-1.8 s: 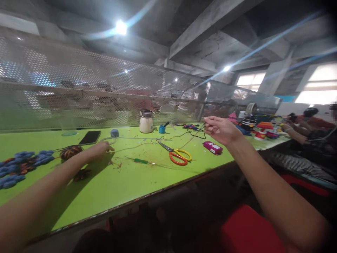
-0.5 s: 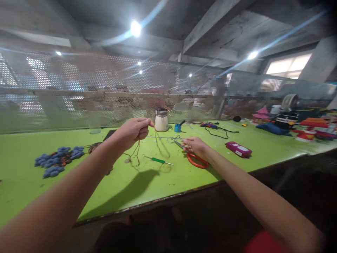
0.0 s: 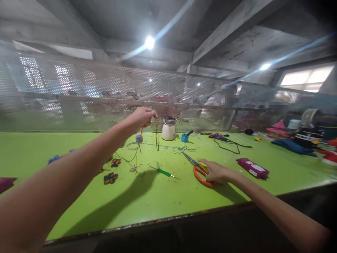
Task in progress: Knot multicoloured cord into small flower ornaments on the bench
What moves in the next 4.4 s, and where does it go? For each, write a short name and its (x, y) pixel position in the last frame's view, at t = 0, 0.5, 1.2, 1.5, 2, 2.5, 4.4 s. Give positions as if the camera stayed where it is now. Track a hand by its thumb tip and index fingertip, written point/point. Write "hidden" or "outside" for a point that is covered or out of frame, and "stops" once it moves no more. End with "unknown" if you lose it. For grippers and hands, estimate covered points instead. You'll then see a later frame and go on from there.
scissors with orange and yellow handles: (199, 169) (185, 168) (164, 170) (164, 164) (170, 168) hidden hidden
length of multicoloured cord: (150, 134) (150, 131) (156, 132) (156, 132) (151, 132) (161, 163) (139, 196)
left hand: (156, 113)/(156, 118) (161, 110)/(161, 113) (163, 109)/(165, 112) (164, 110)/(166, 114) (156, 108)/(158, 111) (167, 142)/(170, 149) outside
right hand: (207, 178)/(198, 161) (190, 176)/(181, 162) (157, 173)/(163, 168) (157, 168)/(164, 162) (166, 170)/(170, 166) (173, 161)/(169, 164) (166, 147)/(166, 147)

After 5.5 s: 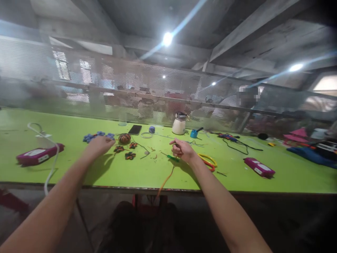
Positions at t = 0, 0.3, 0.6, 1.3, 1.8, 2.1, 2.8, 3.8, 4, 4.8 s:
multicoloured cord flower: (119, 149) (119, 149) (120, 147) (121, 143) (167, 145) (169, 146) (164, 146) stops
right hand: (175, 138)/(172, 144) (178, 135)/(170, 142) (174, 137)/(169, 145) (171, 138)/(168, 146) (169, 142)/(168, 146) (168, 144)/(168, 147) (167, 143)/(169, 148) (165, 141)/(163, 151) (163, 143)/(162, 157) (162, 152)/(162, 158)

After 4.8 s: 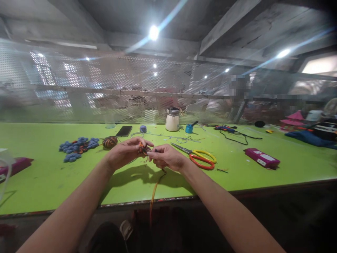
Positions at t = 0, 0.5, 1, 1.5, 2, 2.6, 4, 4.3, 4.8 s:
scissors with orange and yellow handles: (195, 156) (195, 156) (195, 156) (195, 156) (195, 156) (195, 156) (175, 159) (168, 159) (164, 159)
length of multicoloured cord: (157, 184) (158, 183) (158, 182) (158, 182) (158, 183) (156, 174) (151, 173) stops
left hand: (142, 147)/(145, 147) (144, 151)/(146, 144) (144, 155)/(146, 147) (149, 156)/(150, 149) (150, 151)/(148, 153) (146, 145)/(144, 146) (142, 139)/(141, 139) (145, 141)/(144, 141) (146, 143)/(146, 142)
right hand: (148, 155)/(150, 162) (146, 156)/(148, 162) (152, 147)/(152, 154) (152, 147)/(154, 154) (154, 144)/(156, 151) (145, 123)/(148, 132) (173, 166)/(172, 160) (160, 162)/(167, 159) (156, 160)/(163, 162)

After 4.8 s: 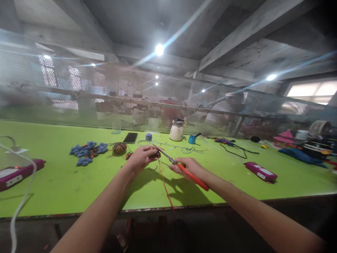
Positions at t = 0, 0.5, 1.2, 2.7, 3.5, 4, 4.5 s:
scissors with orange and yellow handles: (182, 167) (188, 164) (205, 164) stops
multicoloured cord flower: (155, 154) (151, 156) (150, 155) (157, 157) (160, 158) (159, 159) (149, 152)
left hand: (159, 151)/(159, 150) (157, 151)/(154, 152) (154, 151)/(153, 153) (158, 154)/(157, 153) (160, 155)/(160, 154) (161, 155)/(159, 154) (151, 150)/(149, 149)
right hand: (169, 168)/(174, 171) (179, 163)/(184, 165) (162, 155)/(161, 155) (159, 156)/(161, 155) (162, 157)/(162, 154) (160, 157)/(160, 155) (174, 167)/(174, 166)

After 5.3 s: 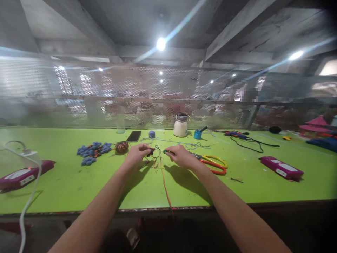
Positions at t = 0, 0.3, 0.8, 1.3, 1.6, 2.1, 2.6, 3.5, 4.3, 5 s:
length of multicoloured cord: (163, 180) (163, 180) (163, 180) (163, 180) (163, 180) (163, 180) (163, 180) (163, 180) (163, 176) (164, 172)
multicoloured cord flower: (150, 152) (150, 155) (150, 156) (152, 158) (153, 160) (154, 156) (155, 155) (149, 157) (143, 149) (154, 157)
green-handled crochet hook: (167, 152) (167, 153) (166, 155) (164, 157) (164, 158) (163, 156) (162, 156) (154, 157) (149, 149) (152, 163)
left hand: (154, 151)/(152, 150) (154, 152)/(153, 152) (154, 154)/(153, 154) (152, 155)/(153, 157) (152, 157)/(154, 158) (155, 154)/(155, 154) (157, 150)/(158, 151) (153, 151)/(153, 152) (147, 143)/(147, 143) (157, 153)/(158, 153)
right hand: (166, 153)/(165, 157) (165, 154)/(164, 157) (167, 157)/(167, 159) (170, 160)/(166, 161) (169, 161)/(166, 163) (163, 156)/(162, 161) (161, 156)/(158, 161) (161, 151)/(161, 158) unknown

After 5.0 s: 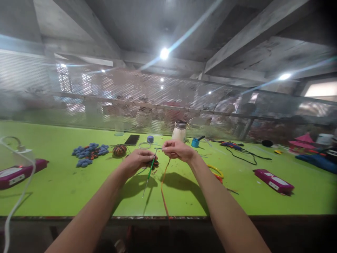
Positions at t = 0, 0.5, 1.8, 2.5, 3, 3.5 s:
multicoloured cord flower: (153, 162) (150, 157) (145, 153) (150, 160) (153, 165) (155, 166)
green-handled crochet hook: (151, 169) (148, 162) (156, 158) (166, 161) (165, 151) (160, 150)
left hand: (157, 159)/(157, 159) (153, 153)/(153, 153) (147, 152)/(150, 154) (154, 158)/(156, 160) (159, 159)/(162, 156) (157, 161)/(157, 160)
right hand: (163, 151)/(164, 151) (163, 151)/(163, 151) (158, 162)/(163, 168) (169, 167)/(175, 171) (168, 153)/(169, 161) (158, 149)/(161, 155)

